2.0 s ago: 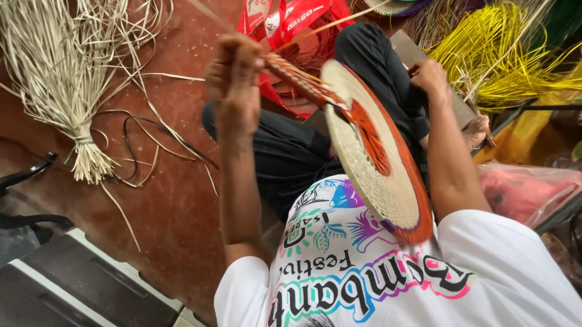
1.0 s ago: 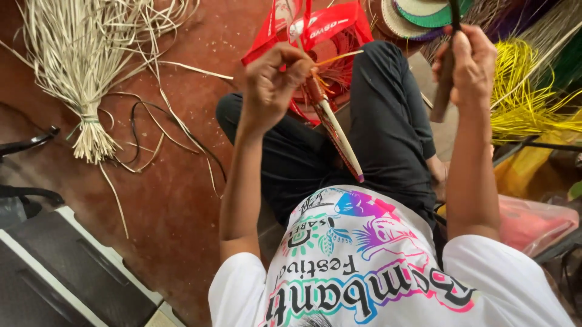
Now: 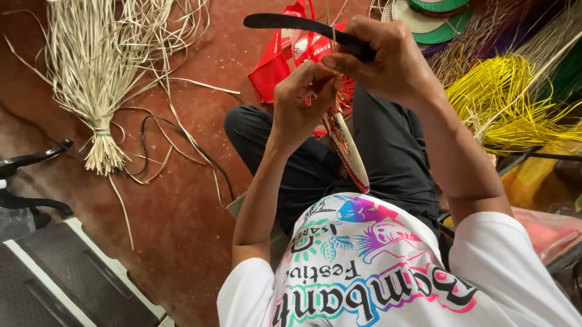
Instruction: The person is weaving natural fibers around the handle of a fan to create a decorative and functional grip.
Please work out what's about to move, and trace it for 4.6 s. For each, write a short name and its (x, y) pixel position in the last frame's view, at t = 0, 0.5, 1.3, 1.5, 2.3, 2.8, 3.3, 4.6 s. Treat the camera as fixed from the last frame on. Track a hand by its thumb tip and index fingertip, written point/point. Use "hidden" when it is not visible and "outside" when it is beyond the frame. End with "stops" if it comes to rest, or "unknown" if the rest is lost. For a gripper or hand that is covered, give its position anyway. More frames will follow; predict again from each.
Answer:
round woven cream and orange fan: (346, 145) (347, 147) (350, 145) (350, 145) (343, 140) (344, 137) (346, 125) (428, 206)
curved knife with wooden handle: (327, 33) (325, 56) (335, 68) (334, 64) (370, 39) (406, 74) (425, 93) (435, 106)
left hand: (339, 84)/(338, 79) (343, 88)/(341, 81) (348, 89)/(344, 79) (345, 87)/(343, 80) (317, 92)/(317, 90) (313, 92)/(311, 96) (305, 91)/(301, 95) (312, 110)/(305, 111)
right hand: (329, 61)/(343, 52) (341, 60)/(367, 81) (342, 81)/(354, 87) (341, 80)/(353, 94) (368, 48)/(375, 54) (448, 34)/(437, 49) (434, 96)/(432, 100) (339, 149)/(350, 147)

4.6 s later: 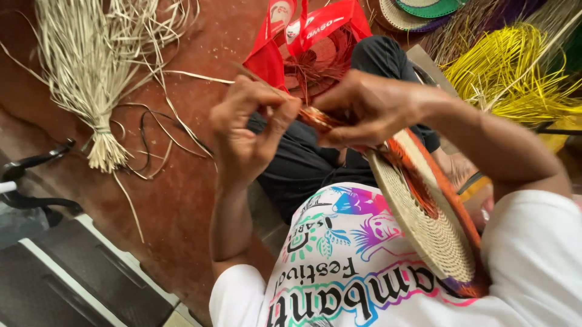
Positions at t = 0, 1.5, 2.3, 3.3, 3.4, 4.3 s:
round woven cream and orange fan: (420, 204) (392, 188) (392, 187) (384, 186) stops
left hand: (296, 107)/(289, 109) (301, 86)/(299, 83) (292, 76)/(287, 75) (271, 77)/(273, 75) (269, 73)/(268, 74) (270, 73)/(265, 80)
right hand: (329, 146)/(341, 143) (310, 72)/(313, 64) (309, 46)/(308, 43) (346, 14)/(336, 16) (334, 12)/(329, 16) (317, 21)/(306, 33)

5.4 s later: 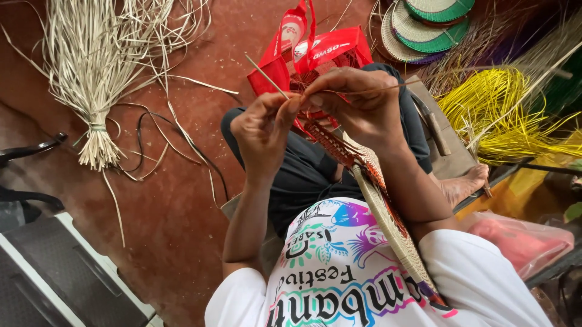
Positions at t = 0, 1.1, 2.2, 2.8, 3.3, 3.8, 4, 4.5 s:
round woven cream and orange fan: (384, 207) (383, 203) (392, 217) (384, 205) (383, 209) (379, 206) (379, 211) (376, 208)
left hand: (299, 102)/(300, 99) (297, 108)/(291, 105) (277, 101)/(273, 98) (284, 96)/(278, 100) (276, 97)/(270, 96) (274, 100)/(264, 98) (266, 101)/(267, 95) (278, 90)/(271, 91)
right hand: (308, 97)/(307, 94) (298, 80)/(294, 68) (287, 128)/(288, 119) (295, 80)/(301, 75) (289, 90)/(280, 85) (291, 85)/(293, 80) (272, 131)/(267, 100) (273, 65)/(271, 58)

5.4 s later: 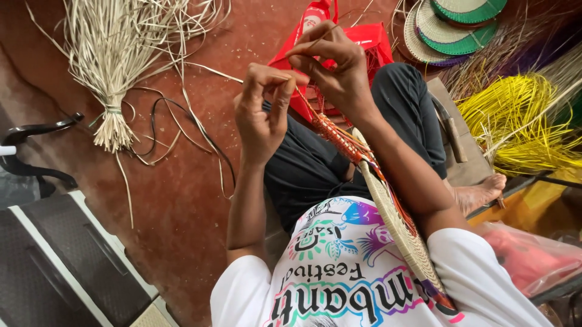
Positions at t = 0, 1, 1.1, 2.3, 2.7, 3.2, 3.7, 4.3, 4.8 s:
round woven cream and orange fan: (391, 207) (385, 209) (384, 206) (398, 212) (397, 216) (406, 224) (332, 38) (321, 134) (319, 143)
left hand: (292, 79)/(289, 82) (284, 86)/(279, 83) (281, 83)/(279, 84) (293, 99)/(293, 88) (283, 104)/(282, 103) (264, 114)/(252, 120) (282, 122)/(279, 120) (302, 101)/(305, 97) (313, 92)/(319, 97)
right hand: (291, 64)/(291, 55) (285, 68)/(281, 72) (287, 87)/(281, 95) (296, 103)/(296, 106) (295, 116)/(285, 114) (320, 174)/(338, 154) (306, 79)/(289, 69) (324, 105)/(301, 90) (326, 107)/(312, 94)

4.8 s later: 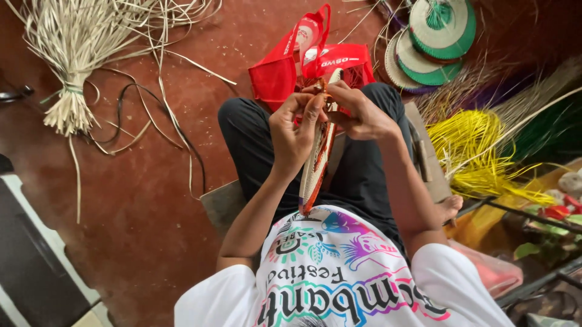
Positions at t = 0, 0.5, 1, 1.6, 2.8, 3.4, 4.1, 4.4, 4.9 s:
round woven cream and orange fan: (318, 150) (322, 152) (328, 144) (340, 153) (340, 152) (345, 154) (340, 143) (345, 140) (347, 140)
curved knife with wooden handle: (419, 150) (419, 150) (419, 150) (419, 150) (419, 150) (419, 150) (419, 150) (429, 137) (464, 137)
left hand: (322, 100)/(326, 106) (337, 86)/(331, 83) (343, 69)/(341, 55) (366, 72)/(364, 60) (371, 81)/(372, 62) (359, 80)/(358, 65) (341, 79)/(341, 65) (339, 80)/(339, 66) (335, 83)/(337, 72)
right hand: (327, 117)/(316, 103) (333, 118)/(323, 105) (345, 100)/(335, 43) (367, 100)/(362, 46) (373, 87)/(375, 82) (379, 94)/(382, 93) (437, 120)/(441, 117) (422, 139)/(429, 132) (467, 128)/(470, 125)

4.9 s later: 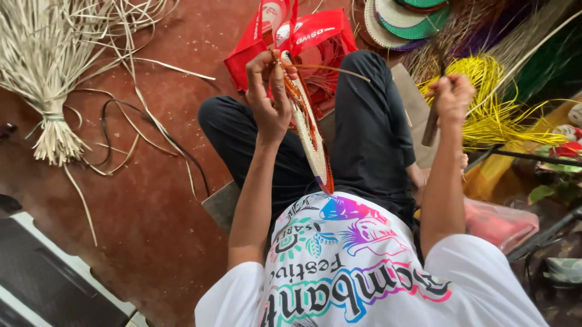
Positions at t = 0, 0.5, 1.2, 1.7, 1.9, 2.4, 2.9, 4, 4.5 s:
round woven cream and orange fan: (307, 127) (310, 131) (310, 133) (301, 126) (294, 130) (288, 125) (300, 151) (302, 145) (292, 121)
curved knife with wooden handle: (437, 93) (337, 93) (335, 107) (365, 66) (354, 48) (337, 67) (289, 101) (273, 112) (349, 38)
left hand: (281, 68)/(279, 56) (282, 69)/(282, 56) (275, 67)/(276, 54) (252, 70)/(251, 57) (233, 79)/(230, 76) (237, 85)/(239, 84) (253, 90)/(258, 75) (265, 85)/(269, 78) (244, 90)/(245, 88)
right hand: (443, 81)/(444, 77) (335, 81)/(327, 87) (327, 91)/(329, 116) (353, 68)/(346, 69) (344, 54)/(360, 62) (337, 70)/(338, 82) (271, 122)/(288, 109) (280, 120)/(284, 126) (343, 45)/(349, 47)

